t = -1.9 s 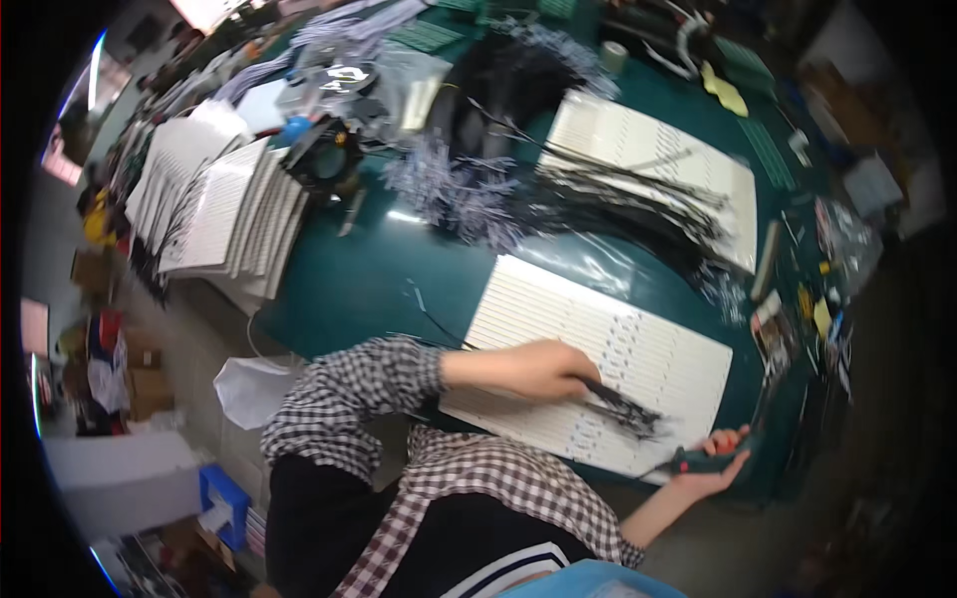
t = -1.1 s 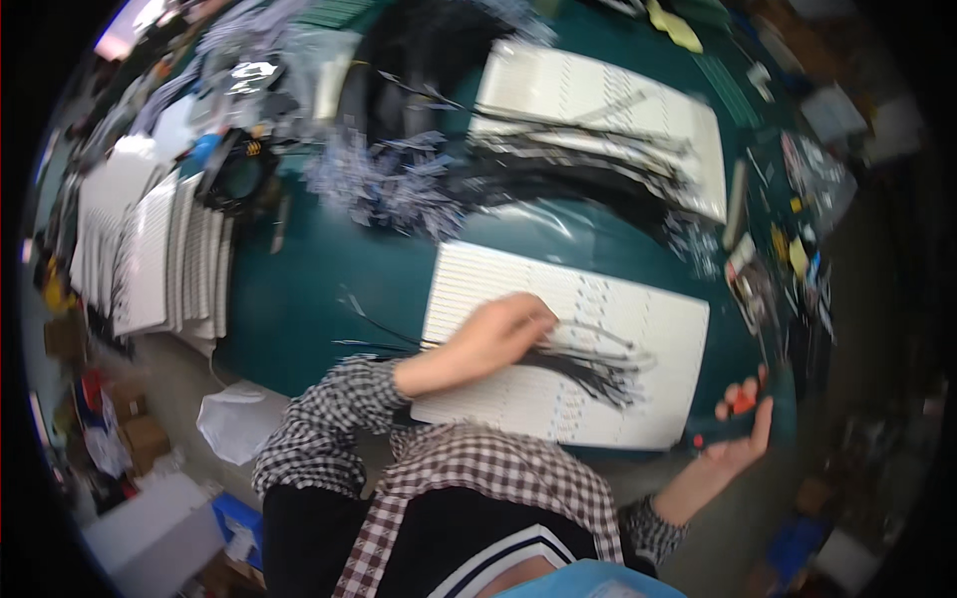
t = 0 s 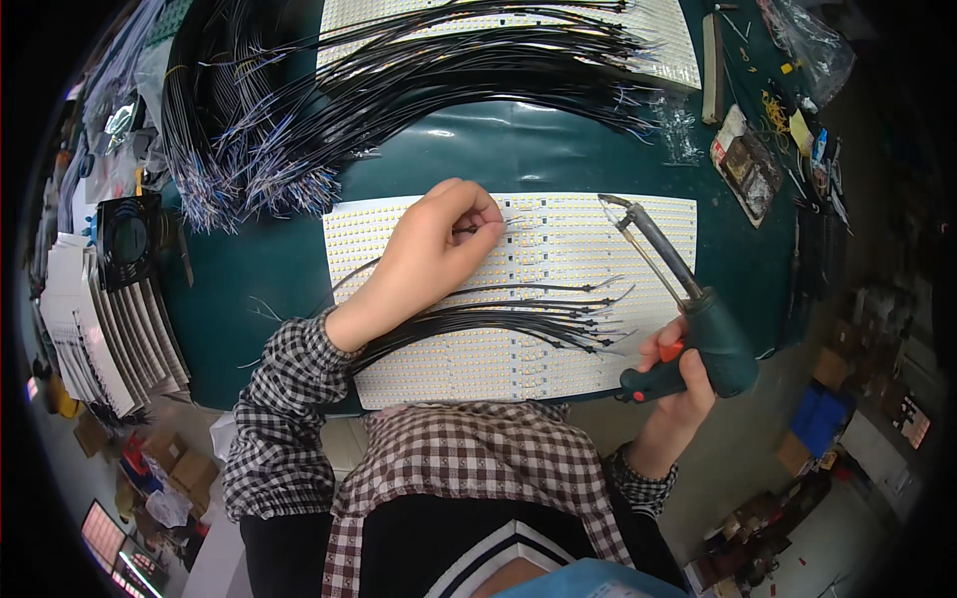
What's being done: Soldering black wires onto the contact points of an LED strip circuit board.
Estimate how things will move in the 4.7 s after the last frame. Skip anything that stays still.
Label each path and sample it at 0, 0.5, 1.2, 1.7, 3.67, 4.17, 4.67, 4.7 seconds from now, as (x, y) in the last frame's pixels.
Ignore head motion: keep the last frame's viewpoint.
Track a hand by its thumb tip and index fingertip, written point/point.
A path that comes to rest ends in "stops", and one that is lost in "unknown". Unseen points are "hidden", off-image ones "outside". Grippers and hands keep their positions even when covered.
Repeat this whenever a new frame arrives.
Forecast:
green soldering gun: (709, 317) (710, 305) (679, 309) (675, 316) (646, 318) (642, 315) (656, 313) (657, 313)
single black wire: (374, 262) (378, 232) (382, 225) (388, 222) hidden (389, 222) stops
left hand: (499, 230)/(489, 225) (502, 208)/(495, 201) (499, 210)/(493, 205) (510, 213)/(504, 209) unknown
right hand: (689, 357)/(681, 309) (699, 342)/(686, 291) (656, 341)/(649, 311) (654, 349)/(644, 325) (600, 354)/(625, 310) (600, 353)/(626, 308) (630, 348)/(622, 342) (632, 347)/(623, 342)

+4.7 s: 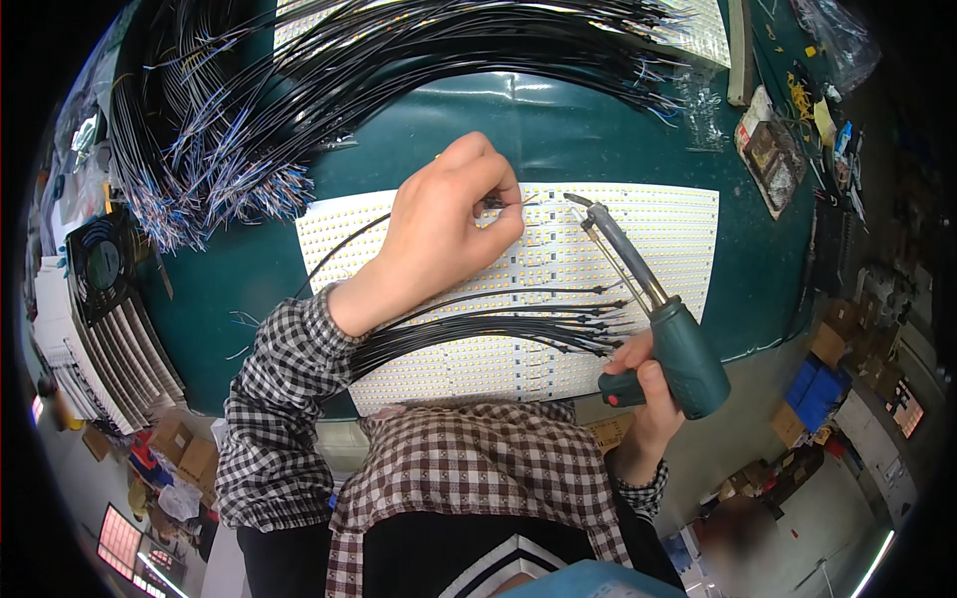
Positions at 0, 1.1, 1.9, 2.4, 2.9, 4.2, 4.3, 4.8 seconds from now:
green soldering gun: (673, 324) (811, 284) (784, 281) (781, 296) (826, 283) (787, 273) (767, 272) (813, 287)
left hand: (510, 211)/(503, 205) (478, 193)/(466, 190) (482, 196)/(472, 192) (483, 196)/(473, 191) (484, 199)/(474, 194) (491, 203)/(481, 198) stops
right hand: (644, 363)/(634, 352) (816, 286)/(795, 269) (787, 304)/(804, 273) (781, 312)/(799, 278) (818, 286)/(810, 271) (772, 279)/(788, 272) (757, 282)/(784, 270) (801, 290)/(795, 282)

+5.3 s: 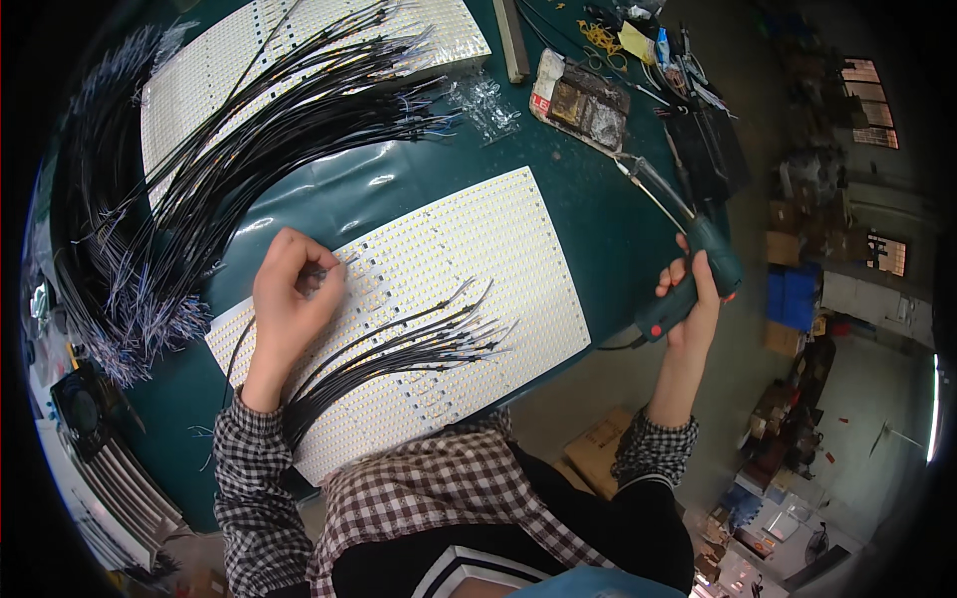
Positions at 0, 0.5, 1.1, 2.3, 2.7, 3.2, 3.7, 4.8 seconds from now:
green soldering gun: (706, 239) (684, 275) (601, 264) (554, 279) (540, 278) (540, 273) (685, 256) (699, 198)
left hand: (337, 270)/(327, 270) (341, 268)/(334, 265) (346, 255)/(339, 252) (357, 266)/(346, 264) stops
right hand: (697, 253)/(679, 238) (696, 290)/(653, 274) (611, 289)/(569, 260) (551, 318)/(533, 308) (538, 317)/(524, 314) (543, 297)/(518, 287) (652, 277)/(654, 261) (680, 213)/(685, 202)

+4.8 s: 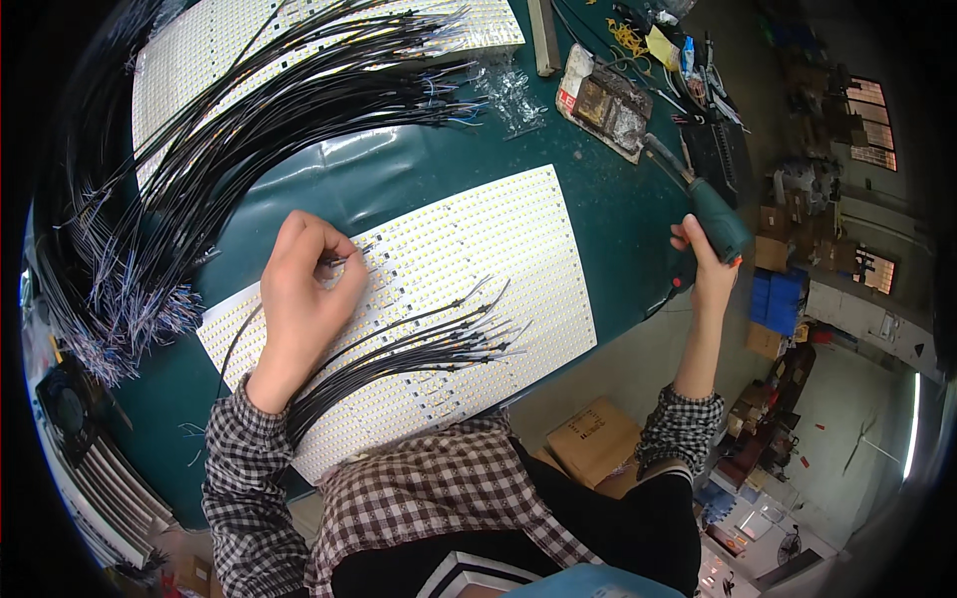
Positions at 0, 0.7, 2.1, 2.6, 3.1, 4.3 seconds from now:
green soldering gun: (709, 206) (652, 280) (547, 290) (542, 287) (554, 290) (606, 285)
single black wire: (368, 336) (368, 336) (368, 336) (368, 336) (368, 336) (293, 340)
left hand: (350, 259)/(341, 257) (358, 256)/(348, 255) (364, 259)/(352, 255) (363, 259)/(352, 256) (363, 259)/(352, 256) (295, 347)/(289, 338)
right hand: (689, 220)/(694, 209) (663, 302)/(620, 278) (532, 328)/(524, 328) (531, 329)/(521, 330) (543, 329)/(532, 322) (605, 316)/(574, 277)

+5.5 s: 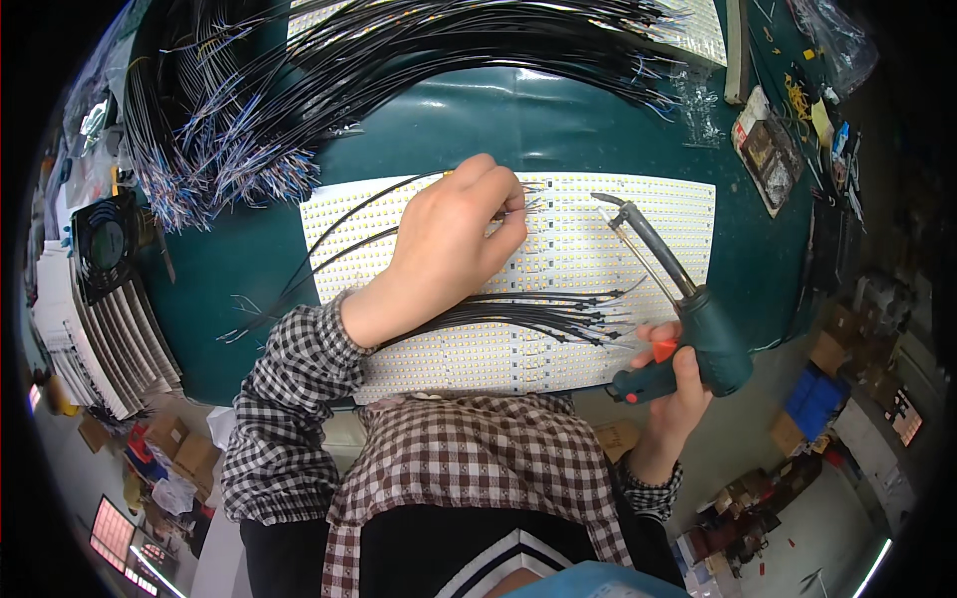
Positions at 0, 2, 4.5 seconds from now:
green soldering gun: (703, 317) (668, 321) (674, 323)
right hand: (688, 349)/(681, 309) (633, 355)/(632, 345) (644, 354)/(635, 350)

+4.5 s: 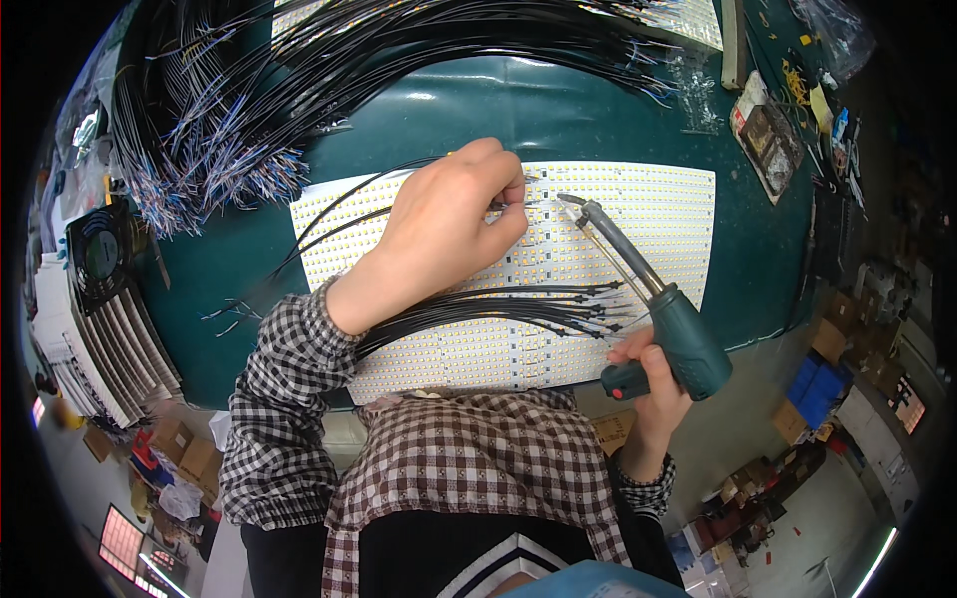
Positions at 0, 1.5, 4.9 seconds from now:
green soldering gun: (676, 314) (723, 322) (677, 333)
single black wire: hidden (359, 273) (381, 260)
left hand: (513, 208)/(504, 200) (488, 264)/(482, 249) (517, 232)/(511, 224)
right hand: (646, 347)/(636, 342) (706, 353)/(686, 335) (638, 362)/(643, 338)

